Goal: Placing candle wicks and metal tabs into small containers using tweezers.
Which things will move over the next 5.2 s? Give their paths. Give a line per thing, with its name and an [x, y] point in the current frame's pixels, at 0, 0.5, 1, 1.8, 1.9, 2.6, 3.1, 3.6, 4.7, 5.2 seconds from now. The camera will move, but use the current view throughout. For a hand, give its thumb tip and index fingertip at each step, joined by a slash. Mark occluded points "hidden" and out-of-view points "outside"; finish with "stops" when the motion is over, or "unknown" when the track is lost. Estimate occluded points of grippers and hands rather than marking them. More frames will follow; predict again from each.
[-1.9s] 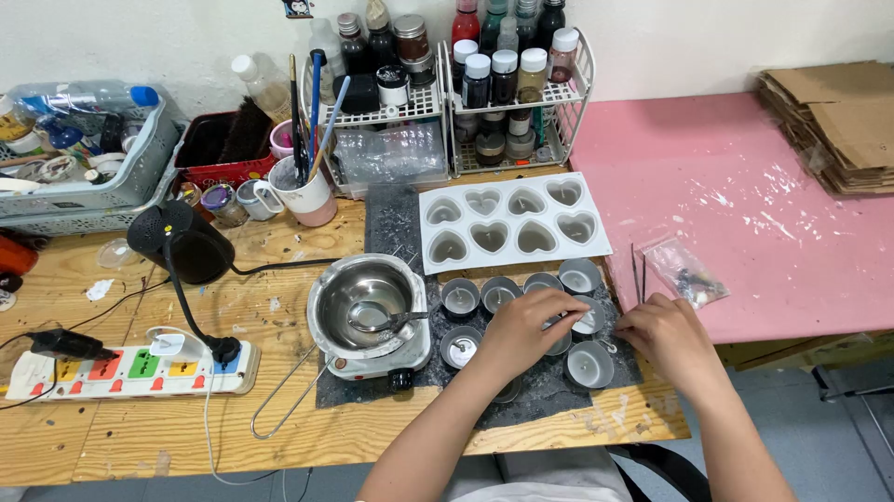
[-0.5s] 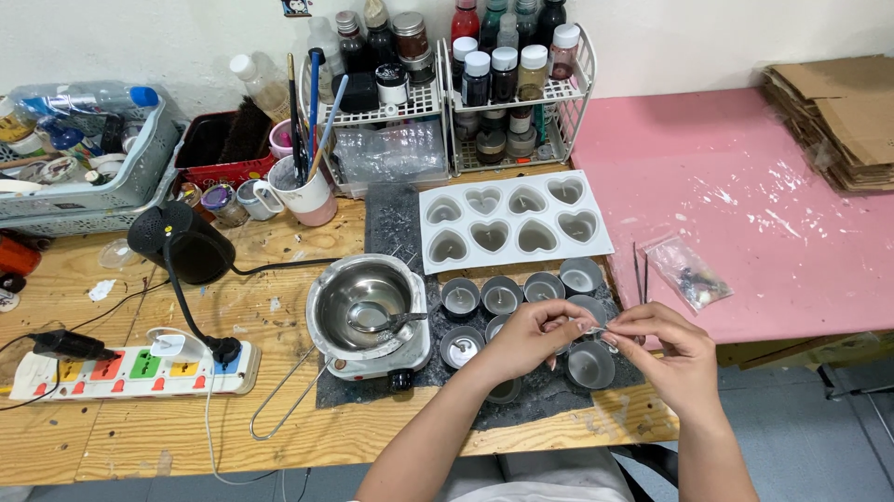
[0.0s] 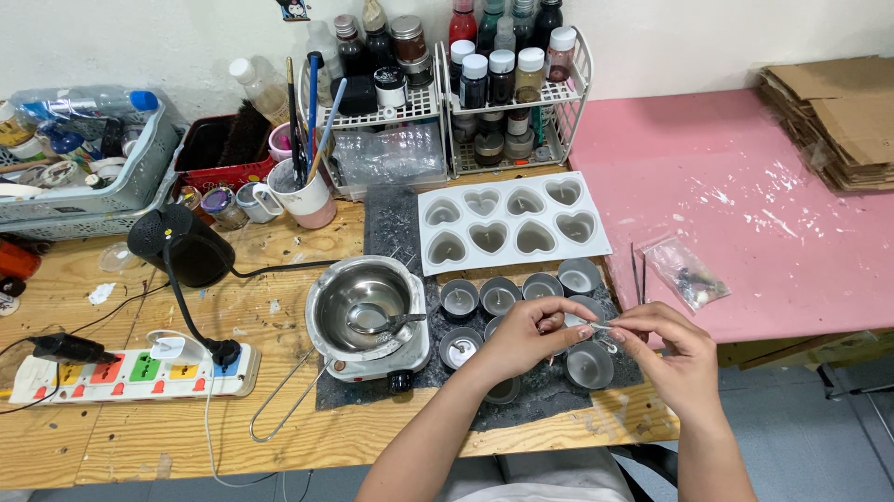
short candle wick with metal tab: [599, 326] [604, 331] [613, 327] [615, 348] stops
short candle wick with metal tab: hidden hidden hidden hidden hidden [568, 305] [574, 298] [579, 297] [538, 239] [537, 236]
left hand: [588, 335]/[594, 322] [590, 338]/[595, 330] [588, 332]/[591, 310] [547, 289]/[575, 295] [547, 293]/[575, 293] [561, 299]/[565, 300] [568, 302]/[572, 294] [570, 304]/[577, 294] [546, 300]/[518, 270] [548, 302]/[520, 272]
right hand: [615, 336]/[613, 324] [623, 334]/[620, 325] [635, 332]/[632, 320] [628, 336]/[628, 320] [599, 348]/[601, 321] [574, 318]/[576, 303] [589, 301]/[587, 289] [594, 302]/[594, 292] [545, 242]/[545, 236] [541, 241]/[542, 236]

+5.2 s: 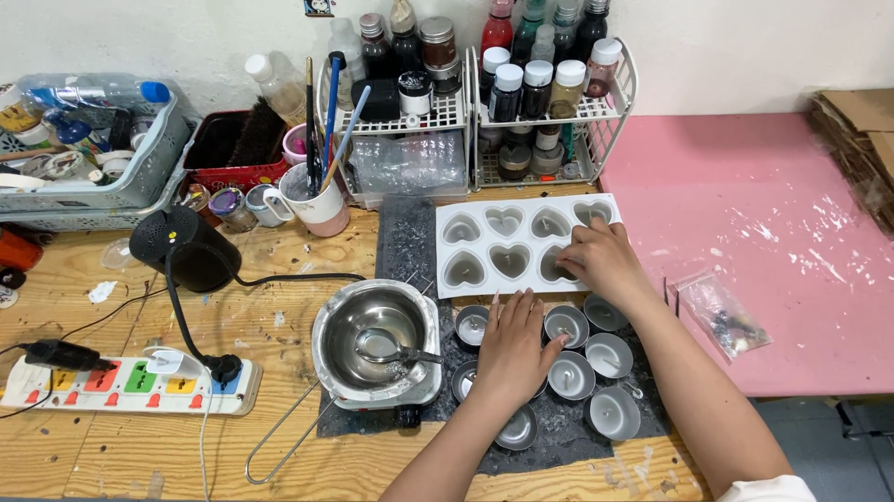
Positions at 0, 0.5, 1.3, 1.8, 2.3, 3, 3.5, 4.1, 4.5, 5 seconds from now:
left hand: [566, 338]/[537, 301] [566, 337]/[538, 303] [564, 338]/[536, 302] [560, 336]/[531, 299] [556, 329]/[529, 293] [550, 288]/[550, 255] [547, 290]/[546, 258] [569, 283]/[572, 255] [585, 273]/[601, 269] [581, 267]/[591, 257]
right hand: [561, 267]/[563, 262] [559, 269]/[563, 264] [558, 269]/[562, 265] [558, 270]/[562, 266] [598, 234]/[589, 227] [665, 200]/[642, 200] [659, 200]/[636, 199] [635, 236]/[630, 251] [641, 227]/[630, 243] [638, 226]/[626, 241]

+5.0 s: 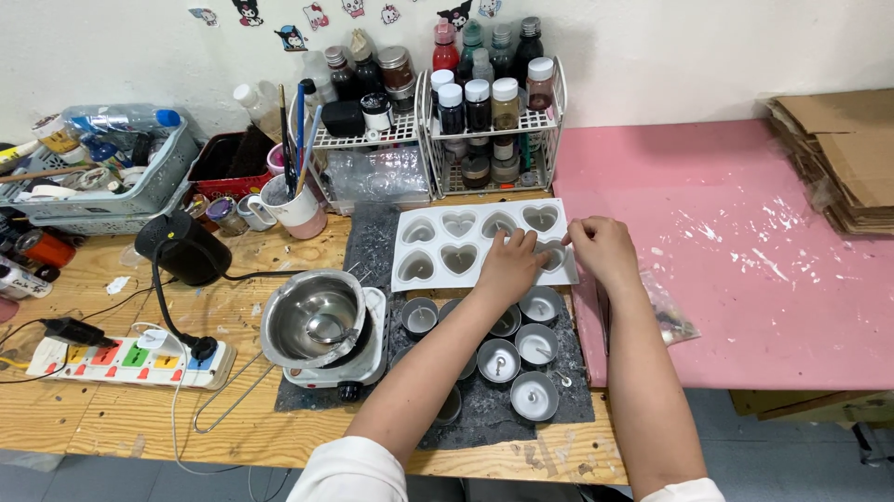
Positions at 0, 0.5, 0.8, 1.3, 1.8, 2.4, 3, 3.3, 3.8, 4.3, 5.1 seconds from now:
small clear zip bag: [669, 311] [669, 311] [669, 311] [648, 302] [651, 302] [651, 301] [657, 307] [552, 360] [502, 417] [699, 450] [730, 463]
left hand: [531, 265]/[544, 256] [508, 281]/[526, 247] [467, 353]/[477, 323] [509, 327]/[510, 326] [504, 320]/[505, 322] [499, 307]/[498, 306] [508, 310]/[498, 297] [547, 423]/[522, 314] [494, 460]/[492, 375] [542, 403]/[548, 380] [570, 350]/[570, 351]
right hand: [573, 223]/[567, 239] [639, 191]/[611, 192] [647, 286]/[665, 262] [642, 325]/[664, 305] [644, 325]/[665, 310] [645, 325]/[664, 313] [656, 330]/[668, 318] [576, 392]/[577, 374] [528, 434]/[496, 429] [700, 438]/[660, 412] [740, 445]/[702, 410]

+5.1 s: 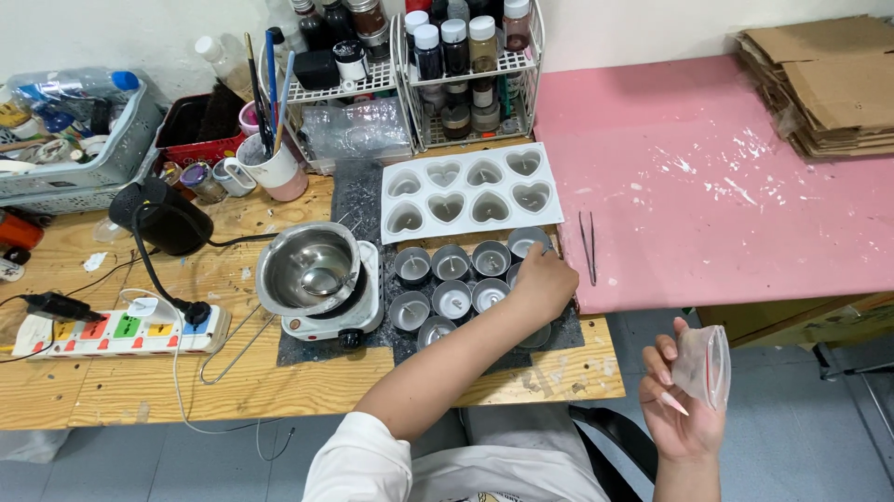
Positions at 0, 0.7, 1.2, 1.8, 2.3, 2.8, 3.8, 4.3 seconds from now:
small clear zip bag: [703, 365] [568, 387] [658, 257] [617, 246] stops
left hand: [553, 288]/[554, 290] [545, 311]/[551, 295] [547, 311]/[554, 306] [533, 357]/[531, 309] [535, 353]/[528, 308] [580, 407]/[563, 371] [564, 367]/[560, 334] [569, 373]/[565, 357]
right hand: [711, 349]/[677, 323] [591, 359]/[589, 343] [677, 276]/[694, 272] [549, 336]/[539, 315] [561, 298]/[559, 286] [550, 320]/[552, 310] [554, 317]/[561, 307] [555, 316]/[562, 305]

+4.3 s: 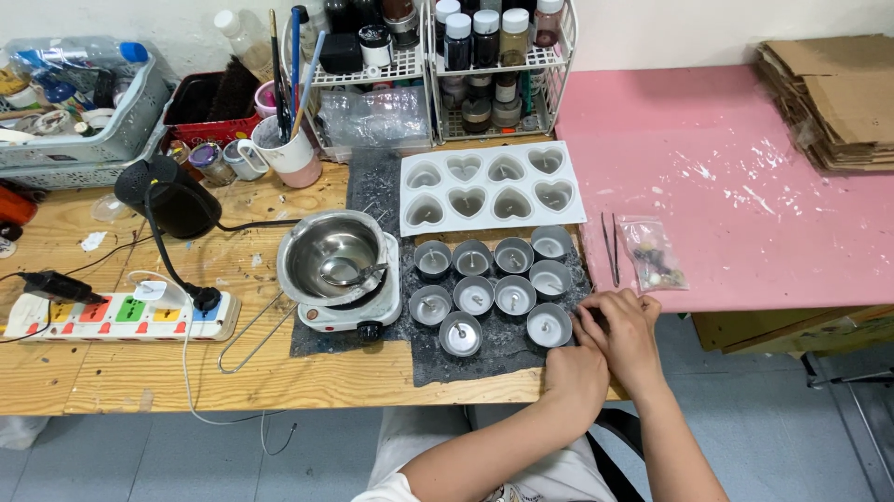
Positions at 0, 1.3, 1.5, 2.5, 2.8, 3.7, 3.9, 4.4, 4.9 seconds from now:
left hand: [586, 371]/[581, 355] [593, 368]/[587, 317] [596, 365]/[582, 316] [597, 366]/[586, 321] [599, 366]/[585, 319] [587, 376]/[584, 326] [592, 368]/[585, 319] stops
right hand: [581, 314]/[588, 303] [599, 276]/[603, 268] [599, 282]/[599, 271] [583, 270]/[582, 265] [594, 286]/[593, 280] [595, 268]/[597, 264] [594, 273]/[598, 268] [588, 310]/[591, 293] [617, 271]/[628, 250]

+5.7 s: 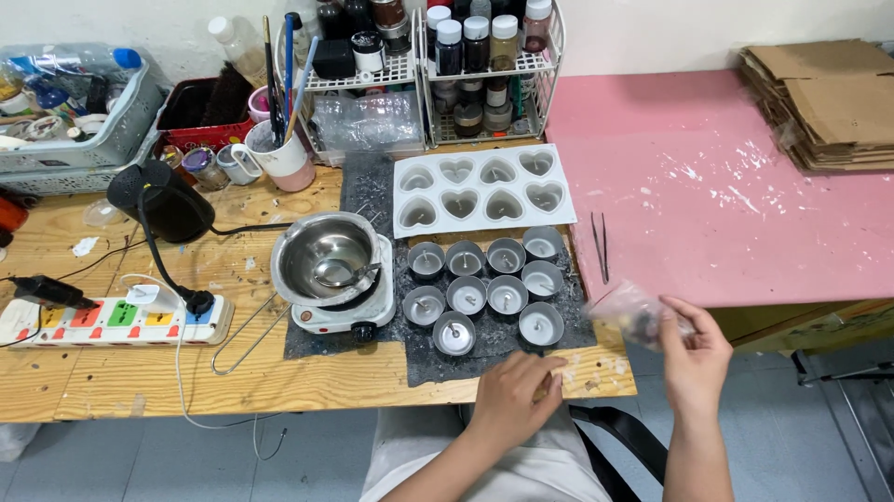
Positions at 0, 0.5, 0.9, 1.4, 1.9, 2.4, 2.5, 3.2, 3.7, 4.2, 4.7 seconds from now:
small clear zip bag: [636, 315] [618, 293] [603, 299] [616, 299] [608, 296] [576, 271] [572, 270] [531, 263] [499, 281] [515, 296] [547, 303]
left hand: [559, 382]/[560, 366] [607, 354]/[591, 273] [595, 324]/[580, 277] [586, 332]/[589, 282] [573, 311]/[583, 275] [577, 292]/[559, 258] [574, 289]/[557, 255] [545, 279]/[523, 251] [533, 297]/[513, 270] [511, 292]/[510, 281] [504, 288]/[517, 281]
right hand: [675, 309]/[675, 298] [603, 284]/[609, 265] [629, 335]/[626, 302] [588, 339]/[600, 321] [577, 336]/[598, 315] [575, 346]/[598, 315] [579, 347]/[605, 313] [591, 307]/[595, 289] [566, 326]/[561, 316] [566, 321]/[561, 315] [584, 321]/[583, 309]

